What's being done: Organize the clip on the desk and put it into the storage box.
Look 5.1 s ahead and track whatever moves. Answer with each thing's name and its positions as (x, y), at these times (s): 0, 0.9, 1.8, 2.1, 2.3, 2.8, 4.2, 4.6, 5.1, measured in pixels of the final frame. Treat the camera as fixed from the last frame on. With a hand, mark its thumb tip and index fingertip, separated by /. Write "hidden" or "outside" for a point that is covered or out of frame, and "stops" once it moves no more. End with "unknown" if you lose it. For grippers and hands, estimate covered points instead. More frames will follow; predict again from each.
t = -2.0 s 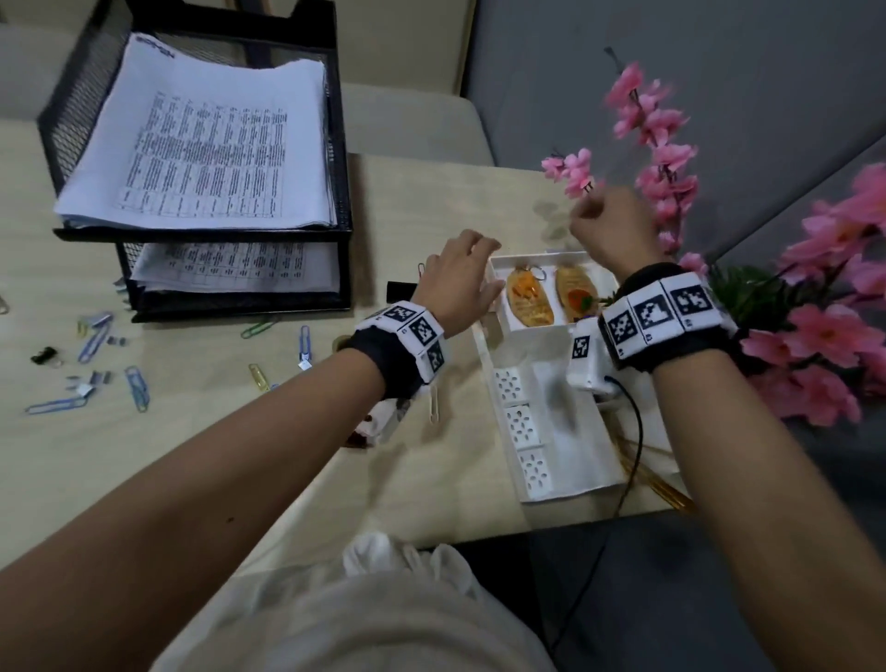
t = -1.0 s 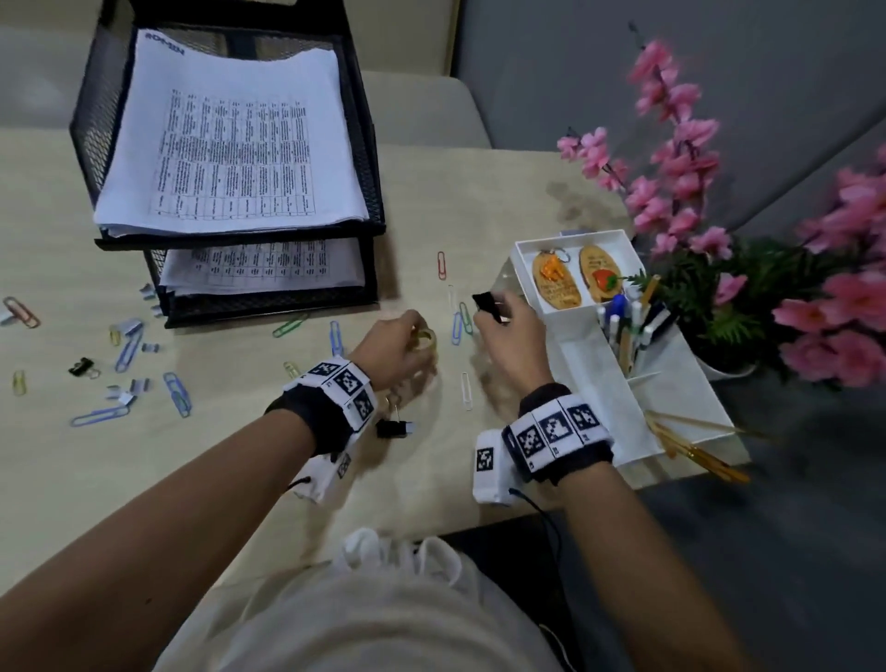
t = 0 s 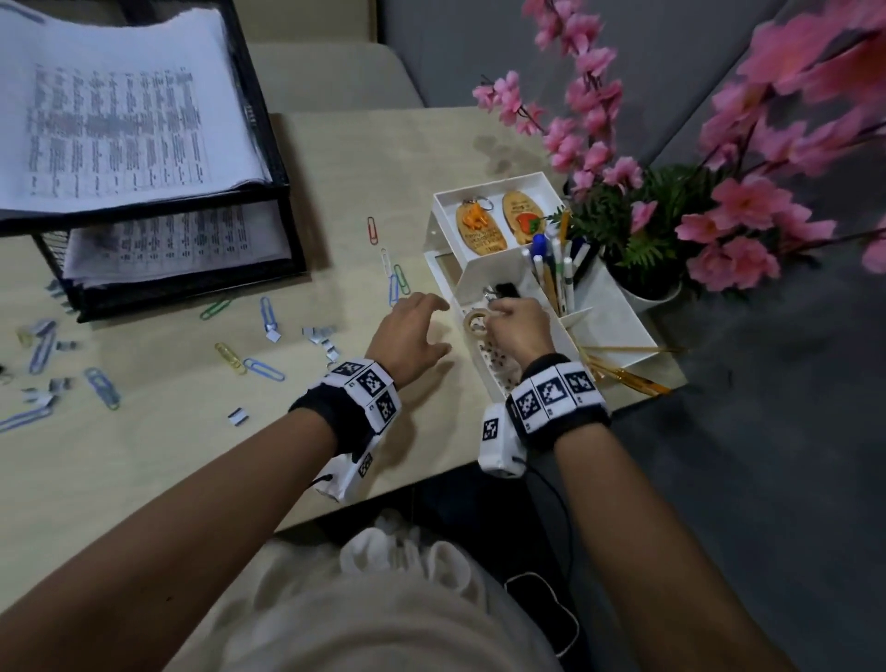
small red paper clip: (372, 230) (372, 230) (372, 230) (372, 230) (372, 230) (372, 230) (372, 230) (370, 222) (263, 298)
green paper clip: (401, 278) (401, 278) (401, 278) (401, 278) (392, 270) hidden (320, 275) hidden hidden
blue paper clip: (393, 290) (393, 290) (393, 290) (393, 290) (377, 285) (338, 312) hidden hidden hidden
white paper clip: (385, 260) (385, 260) (385, 260) (385, 260) (385, 260) (346, 296) (324, 290) hidden hidden
large blue paper clip: (267, 314) (267, 314) (268, 308) (280, 308) (305, 287) (328, 310) (296, 302) (254, 306) (138, 365)
left hand: (447, 347)/(442, 306) (310, 339)/(310, 316) (261, 323)/(246, 318) (270, 322)/(268, 324) (299, 294)/(295, 274) (311, 288)/(338, 286) (263, 277)/(301, 277) (256, 291)/(252, 298) (127, 336)/(121, 343)
right hand: (491, 316)/(487, 307) (404, 352)/(410, 352) (398, 299)/(405, 296) (394, 307)/(394, 312) (387, 299)/(384, 295) (327, 276)/(327, 280) (327, 288)/(328, 281) (370, 229)/(378, 237) (282, 296)/(261, 295)

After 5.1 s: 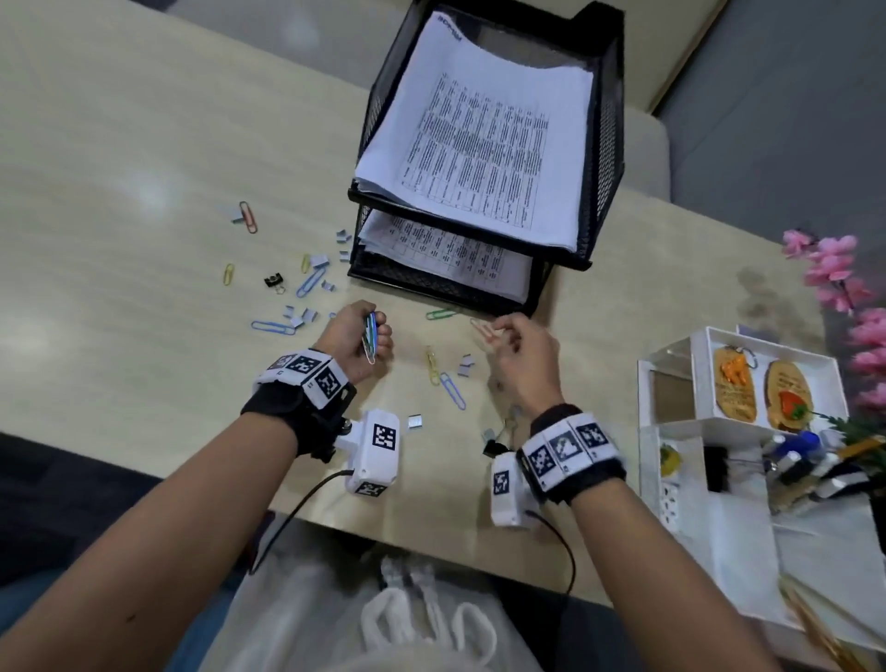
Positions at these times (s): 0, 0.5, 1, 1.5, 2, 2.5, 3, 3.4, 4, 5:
small red paper clip: (485, 330) (439, 328) hidden hidden hidden hidden hidden hidden hidden hidden
green paper clip: (440, 314) (413, 330) (385, 345) hidden hidden hidden hidden hidden hidden hidden
large blue paper clip: (371, 337) (319, 325) (375, 346) (326, 349) (269, 338) (210, 307) (213, 314) (204, 322) (223, 339) hidden
yellow paper clip: (432, 364) (432, 364) (432, 364) (432, 364) (378, 341) (216, 293) hidden hidden hidden hidden
blue paper clip: (453, 391) (453, 391) (453, 391) (440, 365) (385, 336) (215, 311) hidden hidden hidden hidden
large blue paper clip: (333, 333) (333, 333) (333, 333) (333, 333) (333, 333) (332, 320) (331, 348) (311, 338) (313, 352) hidden
left hand: (375, 307)/(375, 316) (327, 296)/(326, 308) (377, 305)/(381, 329) (338, 313)/(335, 329) (293, 312)/(295, 323) (222, 260)/(216, 288) (230, 278)/(220, 293) (219, 289)/(210, 299) (241, 307)/(231, 322) (716, 505)/(701, 523)
right hand: (505, 340)/(488, 329) (458, 337)/(458, 330) (451, 345)/(440, 342) (453, 379)/(449, 366) (393, 347)/(386, 341) (328, 317)/(340, 320) (333, 335)/(342, 323) (333, 337)/(337, 327) (330, 356)/(330, 349) (719, 555)/(708, 552)

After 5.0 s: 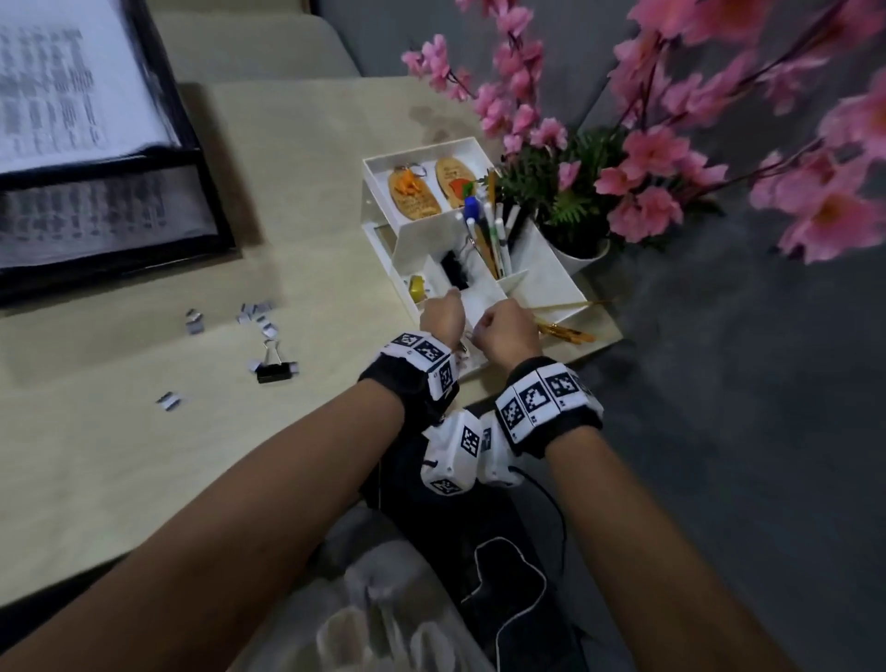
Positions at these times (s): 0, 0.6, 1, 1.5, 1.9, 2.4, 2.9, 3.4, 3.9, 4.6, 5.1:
silver staple strip: (169, 400) (169, 400) (169, 400) (169, 400) (169, 400) (169, 400) (169, 400) (169, 400) (161, 397) (105, 412) (210, 402)
silver staple strip: (194, 321) (194, 321) (194, 321) (188, 334) (183, 344) (169, 356) (112, 381) (139, 383) (87, 420) hidden hidden
silver staple strip: (253, 312) (237, 309) (226, 307) (209, 305) (170, 344) (154, 356) hidden hidden hidden hidden hidden
left hand: (456, 295)/(464, 316) (271, 285)/(291, 290) (112, 323)/(127, 317) (166, 312)/(189, 315) (172, 327)/(173, 322) (137, 329)/(161, 334) (86, 361)/(96, 363) (121, 360)/(114, 374) (60, 401)/(51, 409) (91, 378)/(90, 393) (204, 378)/(206, 387)
right hand: (480, 328)/(477, 333) (364, 287)/(350, 295) (251, 319)/(242, 322) (211, 305)/(198, 301) (266, 335)/(263, 327) (152, 322)/(143, 322) (202, 331)/(195, 345) (233, 347)/(217, 347) (161, 394)/(148, 397) (214, 346)/(201, 358) (304, 362)/(293, 355)

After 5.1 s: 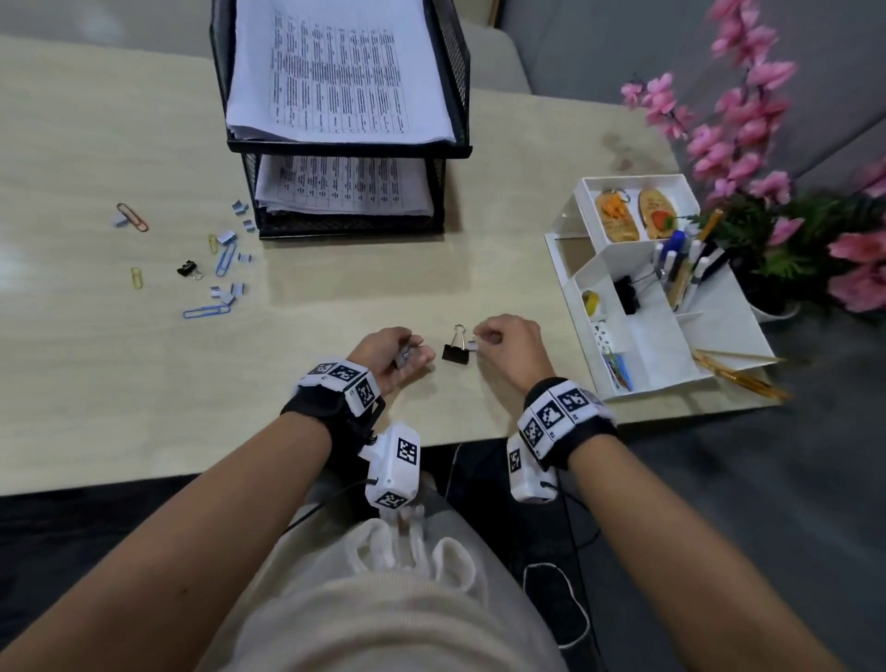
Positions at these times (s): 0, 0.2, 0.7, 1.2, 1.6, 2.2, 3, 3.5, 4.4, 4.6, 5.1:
medium black binder clip: (455, 353) (450, 354) (452, 353) (510, 350) (557, 347) (668, 338) (650, 331) hidden hidden hidden hidden
silver staple strip: (404, 355) (405, 358) (413, 353) (423, 336) (497, 328) hidden hidden hidden hidden hidden hidden
left hand: (407, 333)/(415, 342) (409, 338)/(419, 346) (415, 327)/(426, 339) (421, 318)/(429, 322) (497, 311)/(508, 315) (625, 324)/(617, 322) (357, 256)/(371, 253) (85, 277)/(80, 272) (129, 272)/(132, 277) (95, 287)/(99, 288) (121, 302)/(130, 302)
right hand: (487, 342)/(475, 334) (482, 351)/(469, 354) (470, 315)/(459, 311) (468, 365)/(481, 348) (558, 350)/(554, 344) (683, 325)/(666, 318) (434, 248)/(420, 246) (236, 297)/(217, 290) (215, 238)/(203, 224) (236, 259)/(223, 256) (257, 275)/(250, 275)

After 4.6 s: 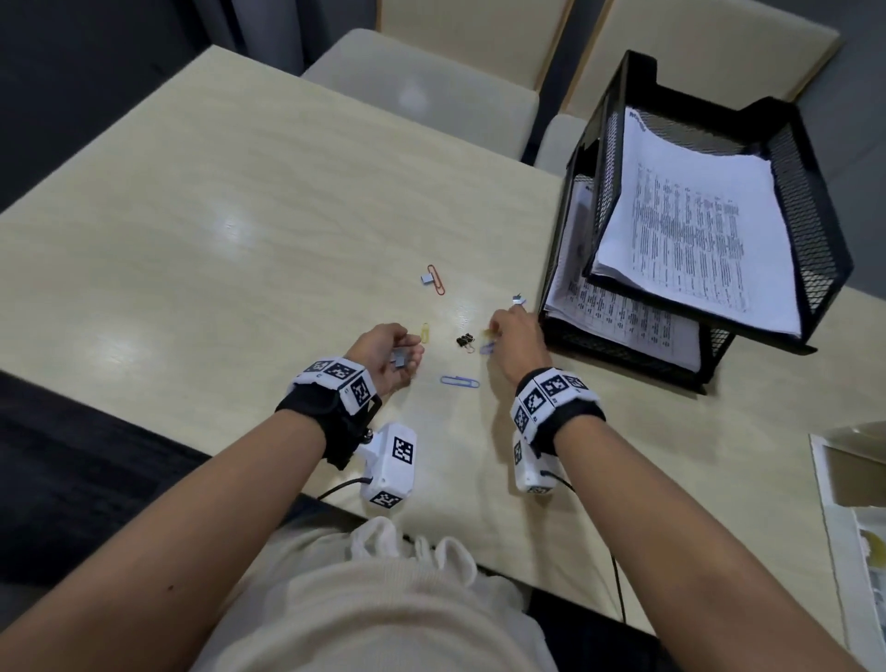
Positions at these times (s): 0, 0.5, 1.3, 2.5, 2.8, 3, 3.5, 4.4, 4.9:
silver staple strip: (426, 278) (426, 278) (426, 278) (426, 278) (426, 278) (426, 278) (426, 278) (424, 277) (367, 346)
left hand: (401, 333)/(413, 341) (410, 351)/(423, 358) (422, 341)/(441, 351) (433, 358)/(434, 368) (439, 364)/(440, 374) (429, 367)/(434, 375) (432, 351)/(448, 368) (362, 329)/(374, 335) (370, 320)/(392, 329)
right hand: (506, 347)/(492, 337) (518, 368)/(507, 361) (440, 344)/(440, 347) (584, 388)/(578, 375) (540, 358)/(526, 350) (524, 363)/(508, 360) (459, 352)/(444, 348) (430, 274)/(425, 260) (423, 294)/(420, 291)

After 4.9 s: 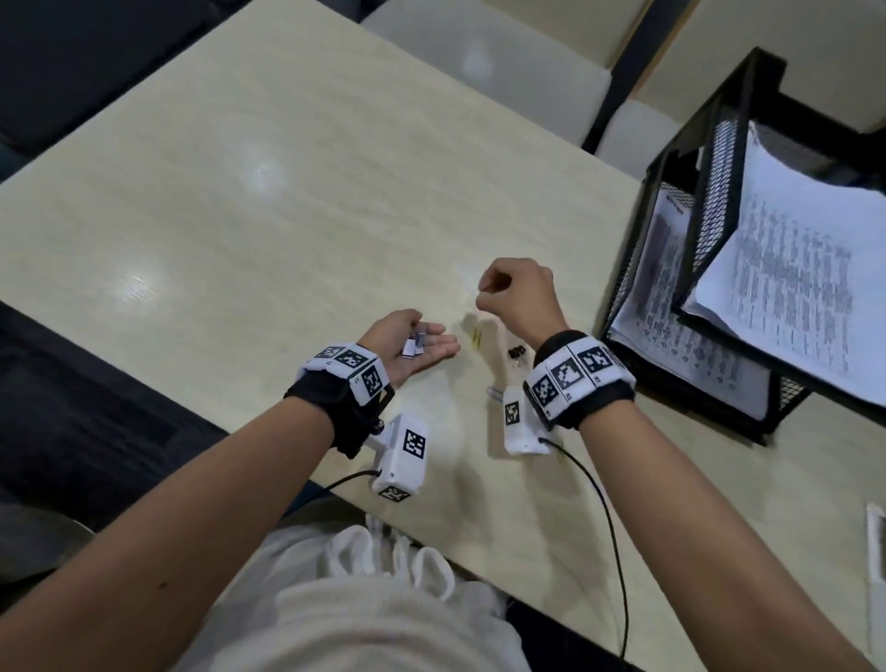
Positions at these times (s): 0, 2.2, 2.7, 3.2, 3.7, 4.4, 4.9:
large blue paper clip: (505, 397) (505, 397) (505, 397) (505, 397) (498, 385) (505, 365) (452, 347)
large blue paper clip: (522, 410) (522, 410) (522, 410) (522, 410) (512, 390) (510, 370) (451, 350)

